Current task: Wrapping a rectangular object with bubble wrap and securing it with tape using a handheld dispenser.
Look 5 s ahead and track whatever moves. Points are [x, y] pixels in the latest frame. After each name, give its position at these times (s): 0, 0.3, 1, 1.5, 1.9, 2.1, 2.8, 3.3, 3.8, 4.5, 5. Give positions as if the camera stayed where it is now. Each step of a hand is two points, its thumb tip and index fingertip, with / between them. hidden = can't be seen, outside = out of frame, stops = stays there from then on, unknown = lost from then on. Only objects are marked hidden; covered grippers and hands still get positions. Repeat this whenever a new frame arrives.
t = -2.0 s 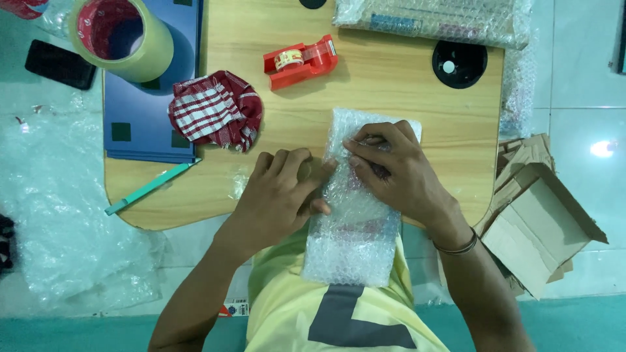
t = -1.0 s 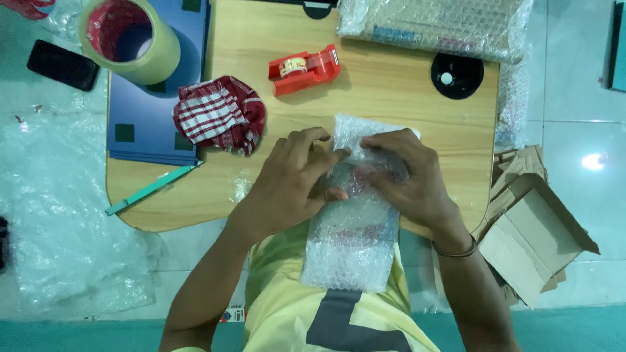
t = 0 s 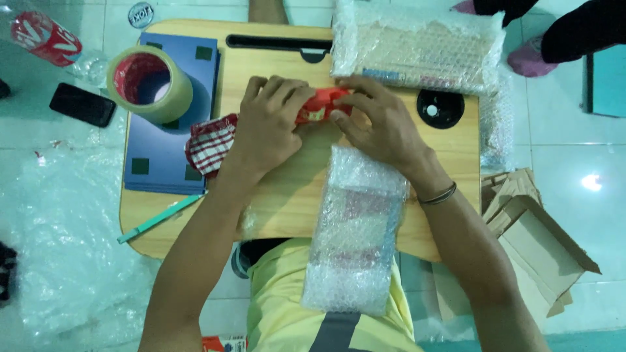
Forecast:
red tape dispenser: [319, 106] [323, 109] [328, 109] [328, 108] [327, 108] [328, 110] [334, 112] [336, 112] [322, 102] [302, 101] [305, 106]
left hand: [324, 120]/[313, 90] [320, 123]/[316, 95] [309, 115]/[320, 91] [316, 119]/[317, 89] [320, 122]/[318, 88] [321, 124]/[318, 89] [326, 129]/[323, 93] [325, 129]/[327, 95] [315, 120]/[311, 86] [301, 128]/[285, 82] [370, 194]/[389, 169]
right hand: [331, 113]/[336, 102] [339, 115]/[347, 117] [368, 109]/[367, 120] [369, 110]/[372, 118] [369, 112]/[375, 122] [370, 111]/[376, 121] [364, 113]/[370, 122] [366, 114]/[370, 121] [383, 100]/[379, 118] [403, 178]/[402, 168] [389, 205]/[387, 197]

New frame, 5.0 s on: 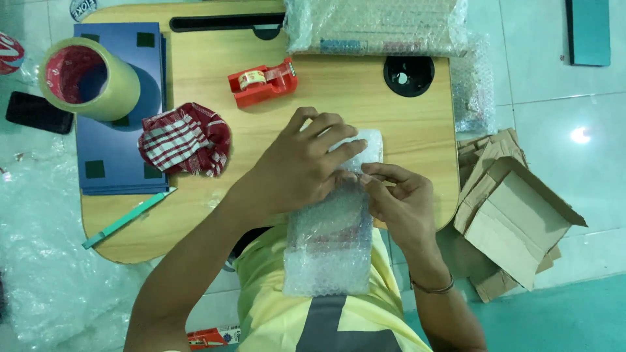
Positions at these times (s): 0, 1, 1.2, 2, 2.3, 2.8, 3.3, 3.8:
left hand: [344, 173]/[361, 143] [355, 175]/[355, 159] [354, 177]/[355, 159] [356, 179]/[350, 159] [353, 176]/[348, 162] [355, 177]/[356, 151] [353, 181]/[355, 144] [352, 179]/[357, 139]
right hand: [367, 181]/[364, 172] [383, 192]/[389, 160] [389, 195]/[390, 167] [364, 178]/[358, 174] [365, 182]/[356, 175] [358, 195]/[358, 177] [354, 175]/[358, 156] [357, 165]/[354, 123]

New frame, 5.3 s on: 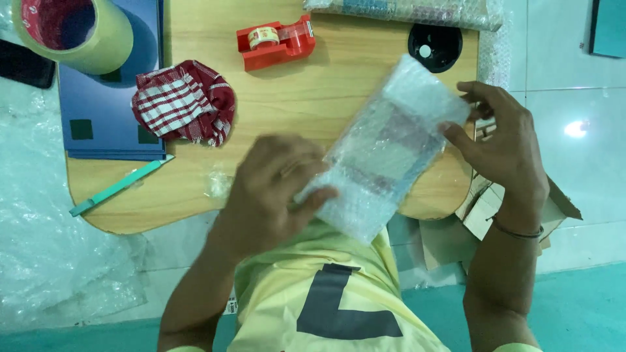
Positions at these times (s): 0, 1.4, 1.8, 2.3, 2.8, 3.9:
bubble-wrapped rectangular package: [386, 149] [363, 152] [363, 157] [370, 162] [413, 128] outside
left hand: [339, 190]/[326, 168] [349, 192]/[319, 111] [324, 226]/[298, 103] [301, 220]/[315, 119] [326, 187]/[351, 83] [348, 9]/outside
right hand: [444, 131]/[461, 88] [399, 153]/[414, 93] [409, 214]/[433, 112] [430, 211]/[446, 105] [467, 179]/[527, 86] [499, 20]/outside

